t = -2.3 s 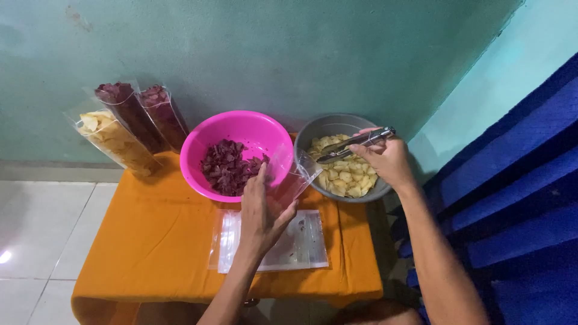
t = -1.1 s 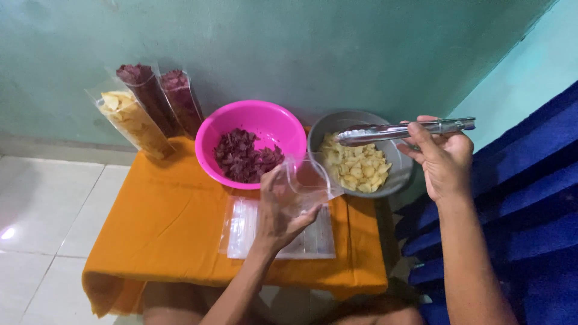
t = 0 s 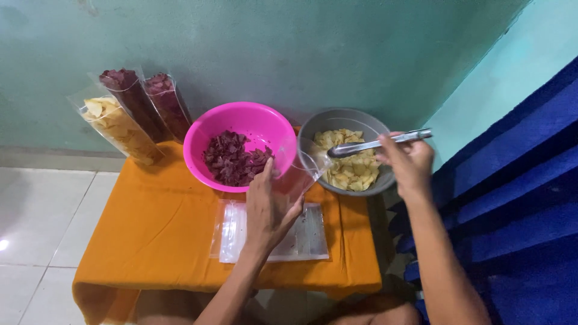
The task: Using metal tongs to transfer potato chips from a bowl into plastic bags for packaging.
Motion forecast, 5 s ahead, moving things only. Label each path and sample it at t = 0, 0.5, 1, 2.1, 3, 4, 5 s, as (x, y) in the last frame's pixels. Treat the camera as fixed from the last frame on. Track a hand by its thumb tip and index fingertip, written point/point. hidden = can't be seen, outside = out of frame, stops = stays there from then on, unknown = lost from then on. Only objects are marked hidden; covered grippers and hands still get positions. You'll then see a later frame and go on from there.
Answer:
metal tongs: (379, 143) (390, 135) (407, 136) (424, 127) (401, 136) (346, 149) (363, 185)
clear plastic zip bag: (296, 176) (308, 176) (307, 175) (307, 176) (307, 171) (299, 178) (288, 185)
left hand: (304, 198)/(274, 159) (313, 203)/(288, 159) (307, 203)/(283, 159) (309, 206)/(284, 162) (309, 198)/(281, 158) (311, 204)/(278, 158) (310, 210)/(266, 169)
right hand: (383, 135)/(391, 135) (395, 122)/(404, 121) (401, 131)/(417, 126) (428, 123)/(437, 118) (397, 134)/(410, 133) (344, 145)/(357, 138) (308, 235)/(312, 211)

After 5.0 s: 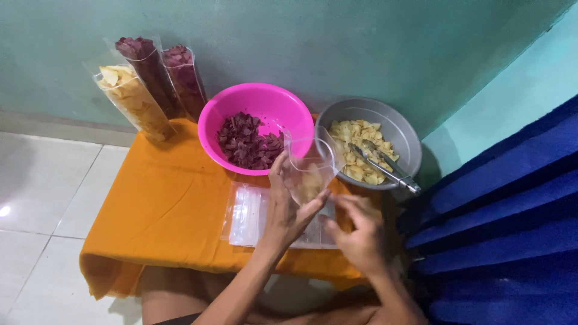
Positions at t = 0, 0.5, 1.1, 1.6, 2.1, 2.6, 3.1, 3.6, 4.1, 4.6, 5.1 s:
clear plastic zip bag: (310, 169) (323, 181) (309, 185) (319, 184) (324, 177) (314, 178) (330, 175) (360, 184) (312, 191) stops
left hand: (330, 196)/(288, 151) (286, 203)/(286, 202) (278, 209)/(277, 209) (313, 246)/(308, 178) (319, 233)/(281, 170) (279, 203)/(281, 203) (272, 207)/(270, 201) (271, 224)/(239, 191) (271, 223)/(239, 192) (275, 223)/(243, 191) (300, 219)/(293, 174)
right hand: (324, 221)/(330, 198) (326, 209)/(323, 208) (323, 205)/(321, 207) (313, 203)/(314, 209) (326, 216)/(330, 194) (319, 208)/(317, 206) (326, 207)/(324, 203) (340, 221)/(339, 214) (331, 225)/(325, 212) (315, 215)/(313, 217) (318, 225)/(315, 216)

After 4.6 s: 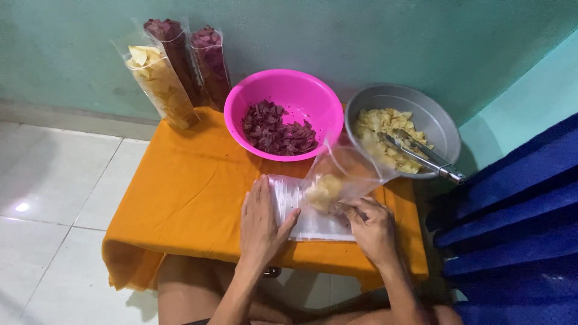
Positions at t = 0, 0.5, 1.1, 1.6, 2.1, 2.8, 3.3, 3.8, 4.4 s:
metal tongs: (424, 156) (424, 156) (424, 156) (424, 156) (424, 156) (416, 122) (416, 121) (414, 125) (421, 127)
clear plastic zip bag: (343, 176) (343, 176) (335, 182) (365, 185) (361, 176) (334, 167) (335, 160) stops
left hand: (299, 212)/(267, 178) (330, 204)/(323, 158) (357, 199)/(308, 149) (352, 219)/(348, 169) (359, 206)/(359, 150) (355, 189)/(328, 134) (346, 186)/(314, 125) (348, 182)/(313, 127) (347, 181)/(314, 130)
right hand: (342, 203)/(339, 205) (345, 213)/(343, 204) (337, 222)/(340, 210) (393, 202)/(429, 183) (438, 183)/(464, 165) (404, 123)/(430, 106) (405, 136)/(419, 119) (402, 137)/(416, 121) (418, 129)/(433, 122)

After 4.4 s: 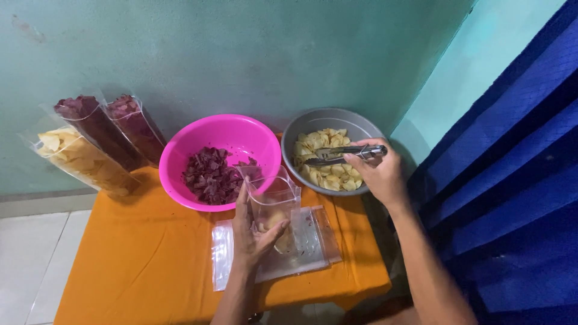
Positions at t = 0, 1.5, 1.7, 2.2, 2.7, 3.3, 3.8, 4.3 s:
metal tongs: (347, 154) (368, 143) (350, 151) (361, 148) (364, 152) (369, 151) (345, 165) (384, 156)
clear plastic zip bag: (272, 204) (272, 198) (274, 196) (274, 195) (277, 195) (278, 200) (282, 198) (277, 199)
right hand: (345, 157)/(359, 146) (368, 141)/(389, 130) (347, 156)/(363, 141) (361, 146)/(374, 142) (367, 146)/(379, 145) (393, 150)/(402, 130) (360, 167)/(368, 147) (381, 152)/(399, 143)

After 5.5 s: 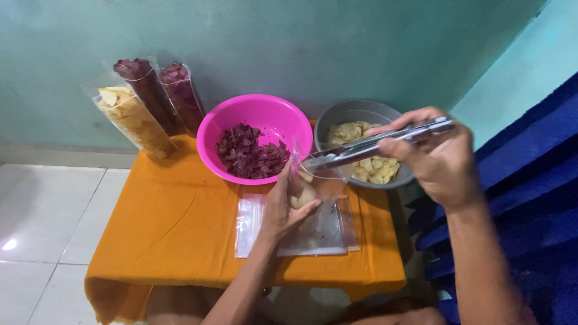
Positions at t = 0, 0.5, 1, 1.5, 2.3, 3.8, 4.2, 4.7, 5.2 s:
metal tongs: (379, 144) (427, 129) (413, 147) (445, 117) (346, 156) (442, 124) (379, 146) (382, 140) (400, 136)
clear plastic zip bag: (315, 181) (315, 177) (313, 176) (316, 177) (316, 181) (317, 179) (318, 183) (326, 172) (306, 160)
left hand: (322, 206)/(293, 158) (317, 204)/(290, 159) (317, 203)/(290, 160) (319, 205)/(291, 159) (320, 211)/(295, 162) (320, 206)/(292, 162) (322, 210)/(294, 163) (346, 196)/(300, 146) (328, 183)/(280, 128)
right hand: (388, 148)/(394, 132) (449, 132)/(463, 113) (412, 142)/(427, 140) (474, 121)/(491, 105) (346, 164)/(348, 146) (462, 123)/(480, 106) (383, 149)/(390, 130) (390, 142)/(397, 120) (402, 134)/(420, 127)

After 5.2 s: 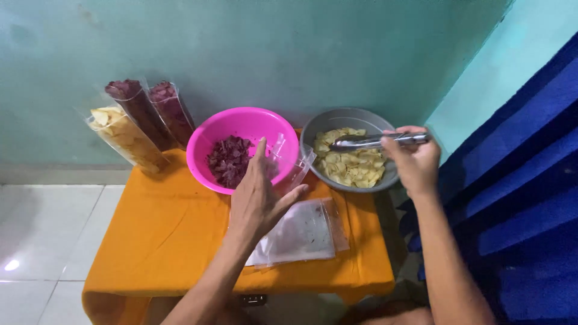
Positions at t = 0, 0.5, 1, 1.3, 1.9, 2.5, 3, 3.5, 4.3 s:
metal tongs: (380, 141) (373, 141) (402, 135) (397, 139) (323, 171) (391, 143) (393, 143) (328, 167) (371, 154)
clear plastic zip bag: (287, 168) (286, 166) (290, 166) (291, 166) (292, 182) (287, 176) (286, 177) (296, 183) (289, 180)
left hand: (308, 189)/(261, 138) (295, 193)/(265, 131) (295, 192)/(275, 131) (296, 191)/(275, 131) (296, 214)/(271, 144) (293, 205)/(267, 141) (293, 207)/(267, 142) (303, 216)/(274, 146) (294, 209)/(271, 142)
right hand: (382, 139)/(399, 132) (384, 130)/(398, 132) (422, 128)/(433, 123) (409, 132)/(421, 127) (320, 180)/(332, 160) (399, 142)/(413, 129) (403, 138)/(416, 129) (331, 171)/(338, 156) (372, 148)/(390, 145)

